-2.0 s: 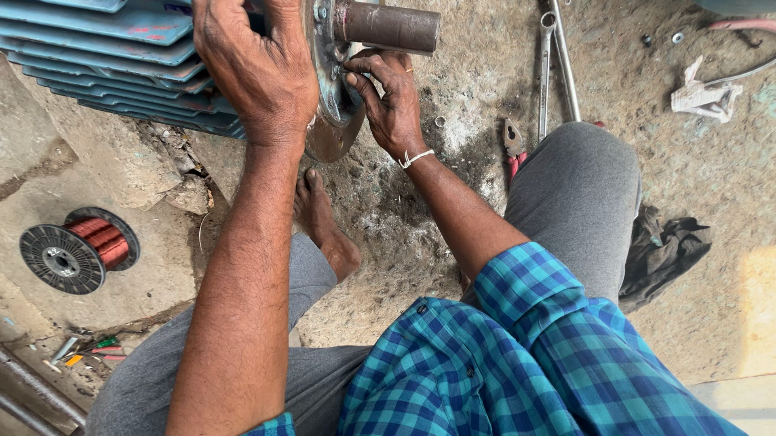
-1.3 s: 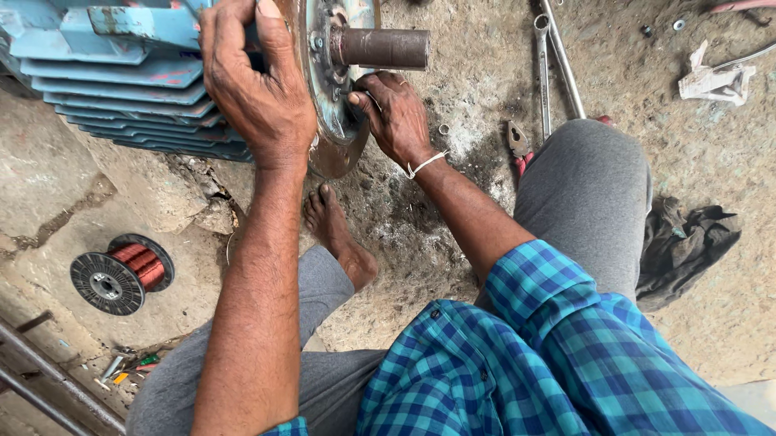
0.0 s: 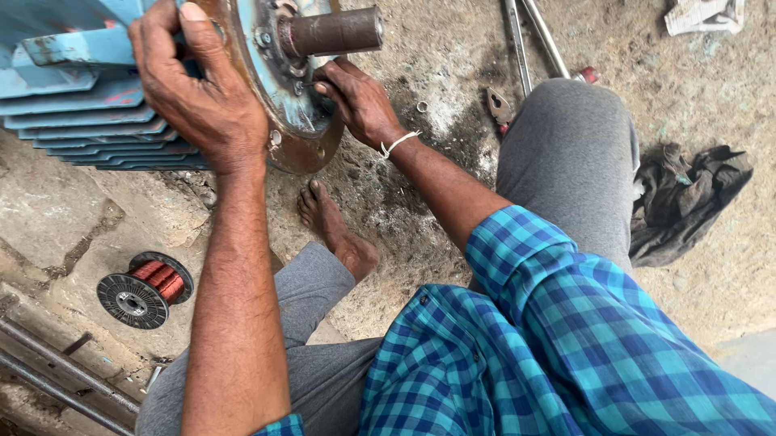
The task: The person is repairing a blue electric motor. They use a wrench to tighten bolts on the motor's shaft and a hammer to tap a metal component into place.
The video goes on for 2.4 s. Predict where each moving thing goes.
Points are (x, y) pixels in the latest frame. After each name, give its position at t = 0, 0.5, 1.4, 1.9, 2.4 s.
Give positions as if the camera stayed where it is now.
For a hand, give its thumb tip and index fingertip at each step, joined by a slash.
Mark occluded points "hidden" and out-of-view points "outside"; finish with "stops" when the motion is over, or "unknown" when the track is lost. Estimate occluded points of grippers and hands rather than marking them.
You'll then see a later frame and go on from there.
small dark hex key: (315, 82) (316, 80) (264, 44) hidden hidden
left hand: (189, 17)/(197, 24) (178, 26)/(185, 20) (175, 27)/(184, 19) (182, 27)/(168, 27) (191, 57)/(178, 43)
right hand: (315, 86)/(315, 77) (323, 78)/(321, 76) (274, 50)/(279, 42) (271, 66)/(274, 41) (255, 49)/(274, 50)

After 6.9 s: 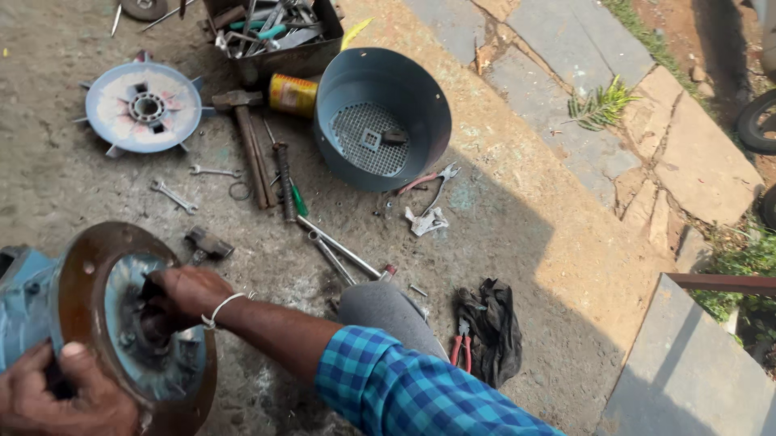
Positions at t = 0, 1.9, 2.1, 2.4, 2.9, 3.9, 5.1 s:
right hand: (152, 304)/(153, 294) (123, 281)/(131, 272) (121, 273)/(126, 267) (130, 260)/(139, 263) (134, 270)/(154, 274) (130, 261)/(148, 266) (146, 274)/(155, 272)

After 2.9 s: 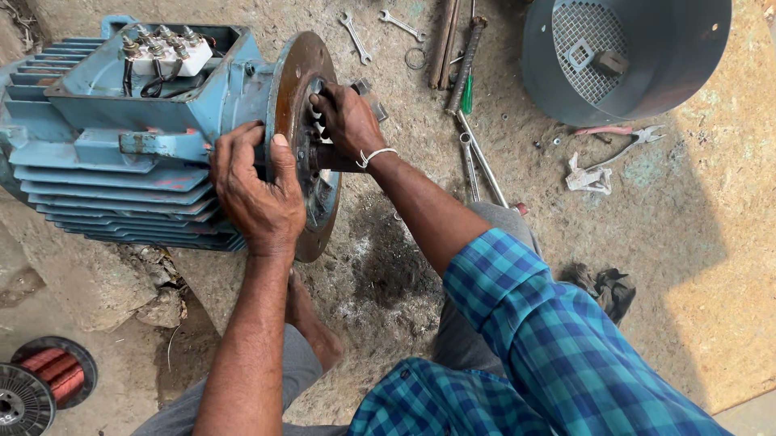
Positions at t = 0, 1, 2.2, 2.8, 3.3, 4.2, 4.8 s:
small dark hex key: hidden (319, 122) hidden hidden (330, 183) (329, 180) hidden
right hand: (314, 95)/(323, 107) (311, 86)/(320, 98) (317, 105)/(322, 107) (375, 149)/(366, 145) (330, 155)/(326, 158) (328, 158)/(326, 161) (332, 155)/(335, 154)

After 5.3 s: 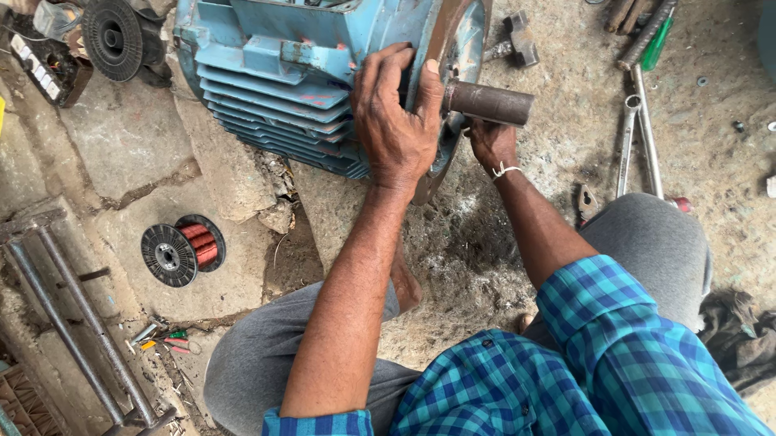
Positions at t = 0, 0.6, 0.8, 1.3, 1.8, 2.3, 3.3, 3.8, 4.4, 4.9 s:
left hand: (434, 69)/(413, 56) (428, 69)/(417, 64) (427, 70)/(417, 63) (423, 72)/(415, 65) (423, 72)/(414, 63) (421, 73)/(410, 64) (443, 56)/(421, 48) (451, 44)/(426, 41) (449, 50)/(426, 41) (448, 51)/(424, 45)
right hand: (463, 106)/(466, 108) (461, 108)/(465, 109) (459, 107)/(461, 108) (461, 106)/(466, 94) (466, 107)/(462, 102) (451, 114)/(453, 121) (473, 110)/(475, 109) (494, 111)/(517, 64) (506, 77)/(500, 98) (491, 127)/(507, 66)

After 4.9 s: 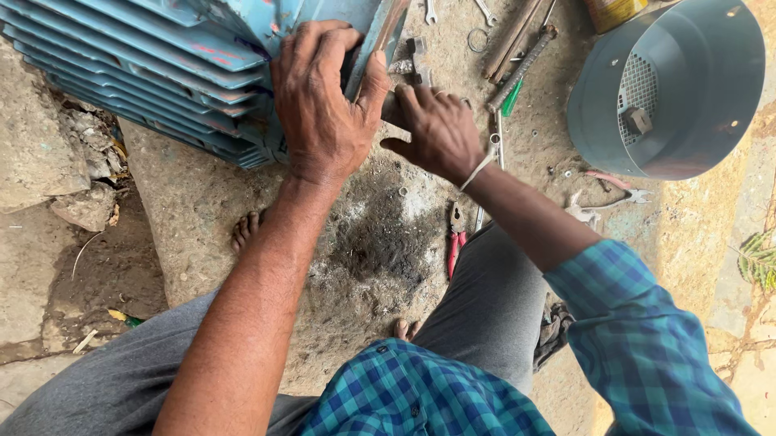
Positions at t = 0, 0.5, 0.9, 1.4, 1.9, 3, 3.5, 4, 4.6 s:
small dark hex key: hidden hidden (443, 107) (439, 130) (499, 257) (360, 140) (346, 157) (344, 145) (343, 143)
left hand: (386, 53)/(356, 40) (379, 58)/(352, 41) (375, 61)/(349, 47) (357, 63)/(336, 58) (354, 65)/(324, 52) unknown
right hand: (388, 140)/(408, 87) (393, 108)/(391, 129) (454, 76)/(452, 86) (447, 125)/(450, 117) (507, 266)/(510, 253) (365, 162)/(364, 136) (349, 164)/(349, 156) (344, 149)/(344, 143) (343, 150)/(342, 137)

